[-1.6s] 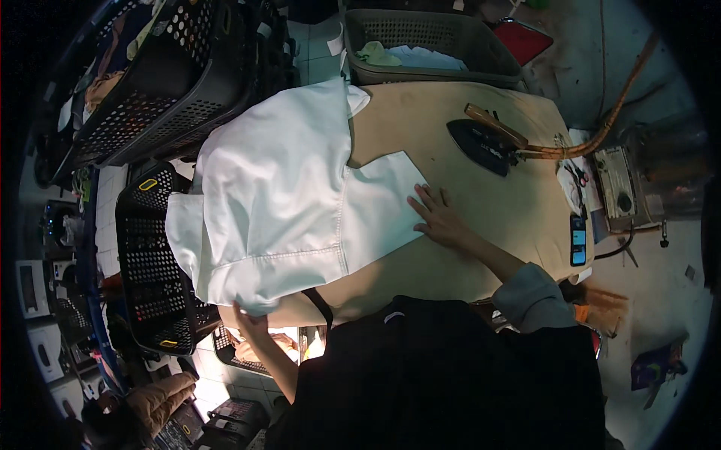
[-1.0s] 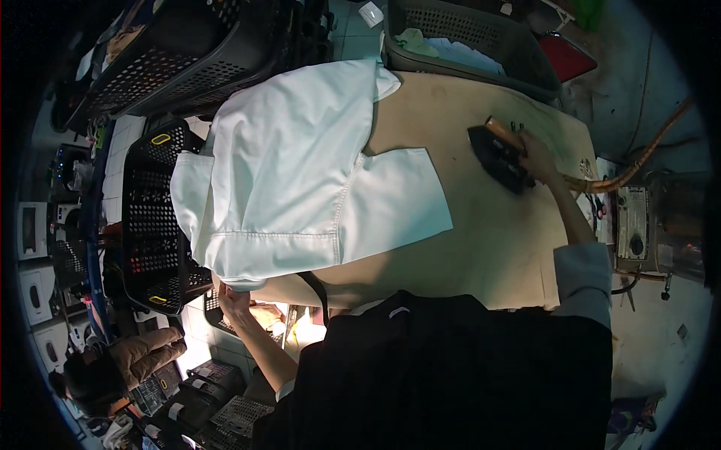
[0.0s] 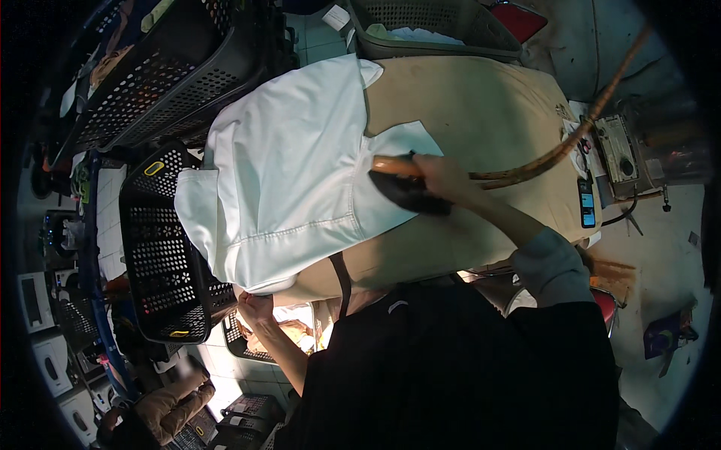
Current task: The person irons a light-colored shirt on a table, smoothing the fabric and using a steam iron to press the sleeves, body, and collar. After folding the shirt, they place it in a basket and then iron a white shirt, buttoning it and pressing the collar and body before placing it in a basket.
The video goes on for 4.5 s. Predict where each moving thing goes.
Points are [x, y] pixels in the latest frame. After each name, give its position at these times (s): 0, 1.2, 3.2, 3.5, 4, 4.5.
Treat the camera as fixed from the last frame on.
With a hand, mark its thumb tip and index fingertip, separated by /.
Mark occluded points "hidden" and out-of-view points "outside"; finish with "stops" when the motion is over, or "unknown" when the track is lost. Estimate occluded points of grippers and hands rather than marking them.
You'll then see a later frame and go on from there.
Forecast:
white short-sleeved shirt: [295, 178] [299, 170] [336, 165] [336, 166] [335, 170] [329, 168]
black steam iron with wooden handle: [409, 184] [488, 118] [502, 112] [502, 112] [495, 113] [458, 201]
left hand: [246, 289]/[248, 273] [244, 287]/[245, 273] [293, 255]/[296, 249] [297, 266]/[299, 259] [318, 254]/[307, 249] [311, 244]/[306, 246]
right hand: [424, 171]/[421, 163] [499, 111]/[504, 102] [478, 195]/[493, 181] [454, 196]/[463, 173] [516, 109]/[513, 96] [478, 197]/[467, 178]

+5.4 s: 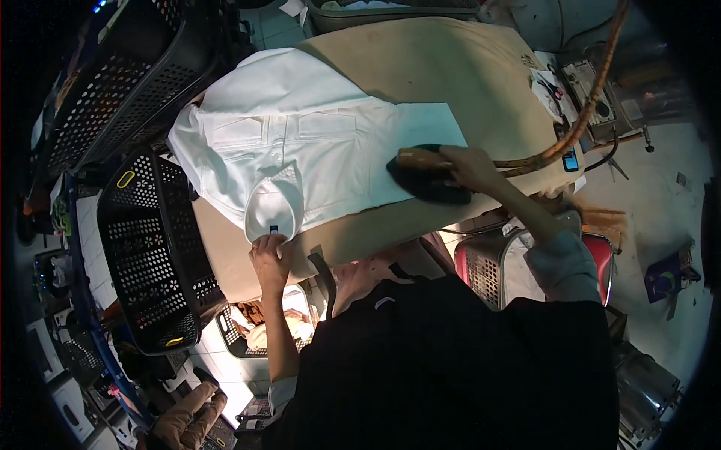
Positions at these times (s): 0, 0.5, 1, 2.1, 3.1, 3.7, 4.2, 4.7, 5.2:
white short-sleeved shirt: [304, 137] [300, 140] [305, 140] [306, 88] [319, 195] [328, 195] stops
black steam iron with wooden handle: [430, 174] [413, 129] [457, 84] hidden [474, 73] [468, 75] [390, 121] [351, 113] [451, 152]
left hand: [285, 244]/[281, 239] [282, 252]/[278, 251] [273, 262]/[265, 244] [56, 216]/[56, 192] [229, 123]/[226, 130] [257, 155]/[233, 160] [282, 180]/[278, 186] [274, 184]/[271, 187] [221, 200]/[212, 202]
right hand: [449, 165]/[446, 154] [434, 114]/[419, 101] [473, 78]/[469, 63] [533, 62]/[537, 54] [420, 112]/[429, 92] [486, 70]/[482, 56] [404, 113]/[397, 102] [363, 100]/[352, 92] [475, 140]/[469, 130]

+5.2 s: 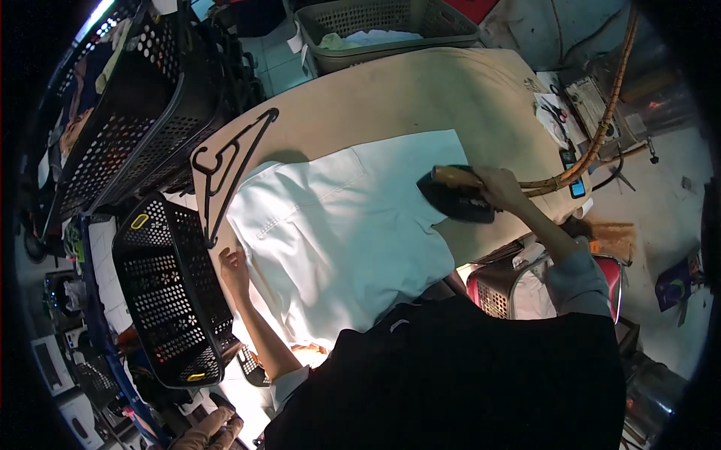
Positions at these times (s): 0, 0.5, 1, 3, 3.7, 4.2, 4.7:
white short-sleeved shirt: [338, 236] [338, 236] [338, 236] hidden [378, 178] [376, 187] [389, 173]
black steam iron with wooden handle: [457, 193] [440, 125] [473, 92] [480, 77] stops
black plastic hanger: [229, 171] [229, 171] [225, 167] [210, 176] stops
left hand: [236, 251]/[227, 252] [222, 222]/[219, 211] [218, 225]/[213, 225] unknown
right hand: [480, 181]/[474, 171] [463, 115]/[456, 102] [487, 80]/[489, 71] unknown

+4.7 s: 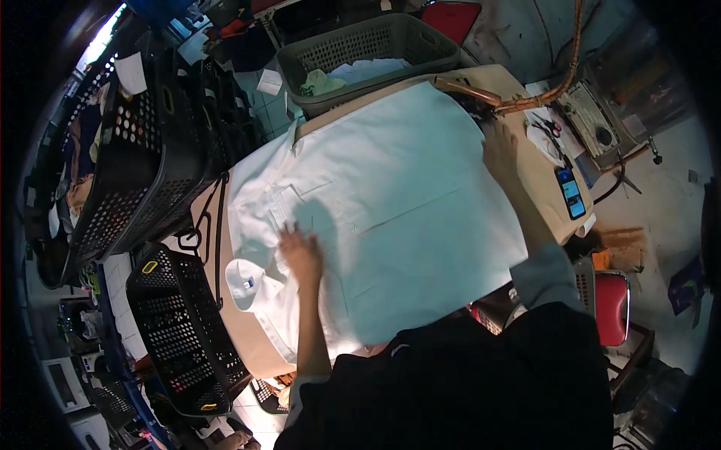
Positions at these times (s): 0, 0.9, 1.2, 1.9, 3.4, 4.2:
white short-sleeved shirt: [377, 219] [357, 213] [350, 219] [337, 231] [351, 220] [373, 195]
black steam iron with wooden handle: [470, 101] [437, 82] [348, 170] [284, 219] [345, 137] [465, 110]
left hand: [313, 236]/[295, 222] [228, 237]/[223, 235] [233, 238]/[230, 239] [189, 256]/[187, 256] [220, 226]/[220, 230] [260, 203]/[252, 196]
right hand: [485, 144]/[486, 125] [457, 75]/[451, 59] [357, 152]/[347, 141] [274, 208]/[274, 206] [349, 122]/[341, 118] [478, 98]/[475, 93]

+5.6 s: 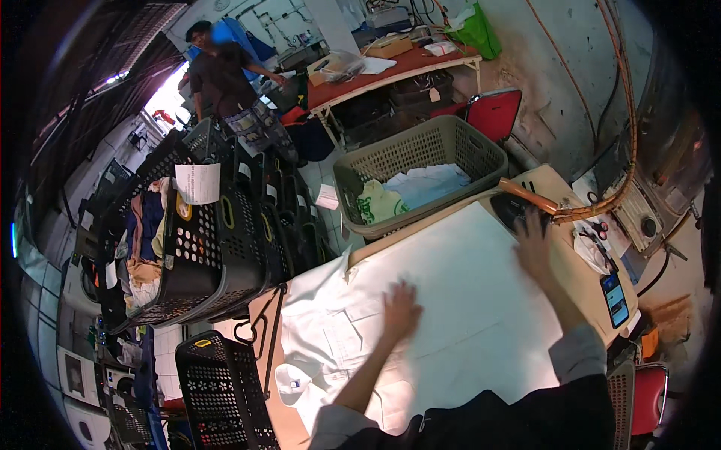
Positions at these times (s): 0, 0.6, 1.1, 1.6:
white short-sleeved shirt: [422, 326] [422, 322] [407, 330] [404, 337]
black steam iron with wooden handle: [520, 210] [518, 212] [427, 293] [392, 266]
left hand: [420, 308]/[412, 286] [328, 278]/[333, 268] [325, 271]/[326, 267] [300, 318]/[298, 312]
right hand: [516, 247]/[520, 221] [538, 207]/[534, 193] [445, 280]/[438, 275] [402, 253]/[390, 246]

